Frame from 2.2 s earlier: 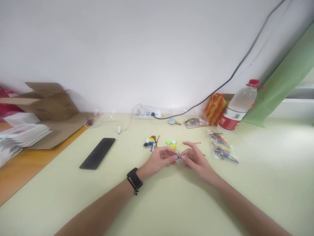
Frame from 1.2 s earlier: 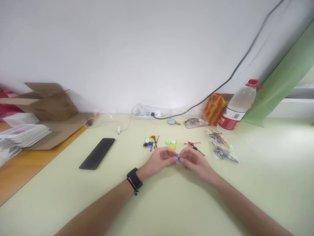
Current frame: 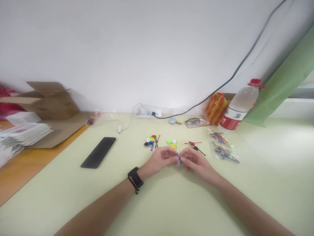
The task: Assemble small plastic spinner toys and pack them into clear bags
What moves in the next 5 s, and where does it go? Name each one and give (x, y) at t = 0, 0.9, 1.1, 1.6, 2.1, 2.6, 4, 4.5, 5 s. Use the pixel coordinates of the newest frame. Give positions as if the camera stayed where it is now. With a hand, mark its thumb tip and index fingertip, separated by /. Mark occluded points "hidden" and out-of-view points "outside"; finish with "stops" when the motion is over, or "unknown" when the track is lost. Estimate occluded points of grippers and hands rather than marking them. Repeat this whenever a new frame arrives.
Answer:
left hand: (180, 160)/(178, 156) (180, 160)/(178, 157) (180, 159)/(178, 156) (179, 158)/(177, 155) (180, 159)/(178, 156) (179, 157)/(177, 154) (178, 155)/(177, 156) (180, 158)/(178, 157) (174, 156)/(174, 153)
right hand: (182, 158)/(180, 156) (181, 160)/(183, 161) (181, 160)/(180, 155) (186, 152)/(195, 167) (182, 159)/(182, 156) (186, 157)/(196, 172) (183, 158)/(191, 169) (181, 161)/(181, 161) (186, 161)/(186, 159)

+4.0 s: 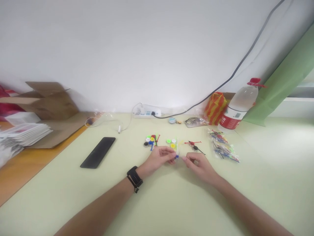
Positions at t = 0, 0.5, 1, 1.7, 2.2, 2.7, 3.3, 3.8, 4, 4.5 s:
blue plastic spinner: (177, 157) (179, 158) (186, 157) (194, 151) (194, 151) (194, 151) (194, 151) hidden hidden hidden
yellow spinner arrow: hidden hidden hidden hidden (175, 152) (175, 155) (179, 157) (176, 151) (180, 145) (181, 145)
left hand: (178, 155)/(176, 155) (180, 157)/(178, 157) (174, 156)/(174, 153) (173, 158)/(178, 157) (173, 159)/(174, 159) (171, 157)/(176, 159) (173, 158)/(176, 160) (171, 151)/(174, 150) (168, 150)/(170, 146) (170, 153)/(172, 146)
right hand: (183, 157)/(191, 169) (181, 160)/(181, 161) (186, 161)/(185, 159) (180, 168)/(173, 160) (182, 167)/(175, 154) (182, 166)/(176, 153) (184, 164)/(177, 152) (183, 157)/(179, 156) (188, 151)/(184, 150) (189, 151)/(186, 150)

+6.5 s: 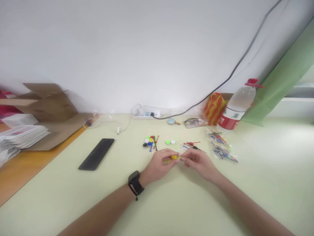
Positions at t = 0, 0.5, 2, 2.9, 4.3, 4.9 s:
yellow spinner arrow: (173, 159) (175, 160) (178, 159) stops
left hand: (180, 162)/(182, 155) (179, 163)/(184, 160) (178, 156)/(176, 153) (179, 159)/(177, 155) (178, 157)/(177, 155) (179, 160)/(178, 157)
right hand: (182, 159)/(182, 161) (182, 159)/(182, 160) (188, 152)/(193, 165) (189, 152)/(184, 147) (189, 151)/(189, 168) (181, 159)/(183, 160)

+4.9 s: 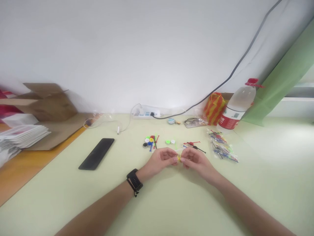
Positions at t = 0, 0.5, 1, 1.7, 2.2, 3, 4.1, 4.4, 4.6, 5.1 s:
yellow spinner arrow: (180, 158) (179, 158) (179, 159) (180, 158) (179, 156) (180, 158) (182, 162) (184, 167) (190, 162) (192, 146)
yellow round spinner base: (179, 158) (178, 158) (177, 157) (179, 158) (178, 156) (180, 158) (181, 161) (183, 162) (189, 158) (192, 145)
white spinner arrow: (179, 150) (179, 150) (179, 150) (179, 150) (179, 150) hidden hidden hidden hidden (181, 160)
left hand: (179, 160)/(178, 157) (178, 159)/(178, 156) (178, 158)/(177, 155) (179, 160)/(178, 157) (178, 156)/(177, 153) (179, 160)/(178, 157) (181, 164)/(179, 159) (184, 168)/(181, 159) (181, 169)/(182, 159) (175, 162)/(179, 164)
right hand: (181, 159)/(183, 159) (183, 156)/(182, 142) (186, 156)/(199, 173) (180, 162)/(181, 161) (183, 157)/(181, 151) (182, 159)/(183, 160) (181, 158)/(184, 162) (182, 162)/(184, 164) (189, 161)/(187, 160) (189, 158)/(184, 158)

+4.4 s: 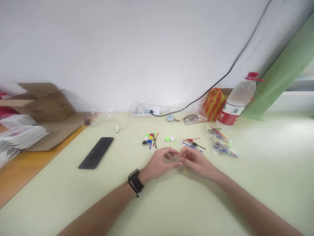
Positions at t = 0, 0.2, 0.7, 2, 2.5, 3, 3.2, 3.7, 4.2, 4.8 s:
yellow spinner arrow: (183, 164) (189, 159) (190, 144) stops
yellow round spinner base: (182, 159) (188, 155) (191, 144) stops
white spinner arrow: hidden hidden (180, 157) (178, 150) (183, 143) (180, 144) (179, 143) (181, 146) (183, 157) (171, 158)
white round spinner base: (172, 139) (172, 139) (172, 139) (172, 139) (172, 139) (172, 139) (172, 139) (174, 145) (175, 159) (173, 155)
left hand: (183, 165)/(180, 156) (180, 167)/(182, 156) (174, 160)/(178, 162) (172, 151)/(174, 153) (172, 151)/(170, 150) (176, 165)/(175, 167) (178, 166)/(173, 168) (181, 168)/(175, 170) (176, 162)/(176, 160) (174, 157)/(177, 156)
right hand: (181, 160)/(183, 161) (189, 158)/(186, 157) (188, 156)/(183, 156) (190, 151)/(184, 153) (192, 147)/(186, 146) (186, 153)/(181, 146) (186, 153)/(181, 146) (188, 149)/(188, 155) (188, 149)/(194, 162) (181, 157)/(178, 162)

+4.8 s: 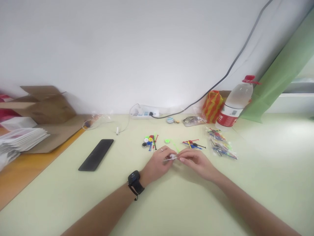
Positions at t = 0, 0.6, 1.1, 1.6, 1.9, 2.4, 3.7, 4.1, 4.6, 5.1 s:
white spinner arrow: (171, 159) (171, 159) (172, 159) (172, 161) (175, 159) stops
left hand: (173, 159)/(177, 157) (177, 160)/(180, 158) (176, 160)/(178, 157) (177, 162)/(180, 160) (176, 161)/(179, 159) (178, 161)/(179, 161) (176, 156)/(175, 151) (177, 157)/(176, 153) (176, 153)/(175, 151) (175, 155)/(175, 154)
right hand: (181, 158)/(178, 163) (180, 160)/(176, 163) (180, 162)/(177, 167) (181, 162)/(180, 169) (181, 162)/(182, 169) (182, 157)/(184, 166) (184, 151)/(187, 160) (181, 154)/(184, 156) (181, 156)/(180, 145) (183, 157)/(184, 164)

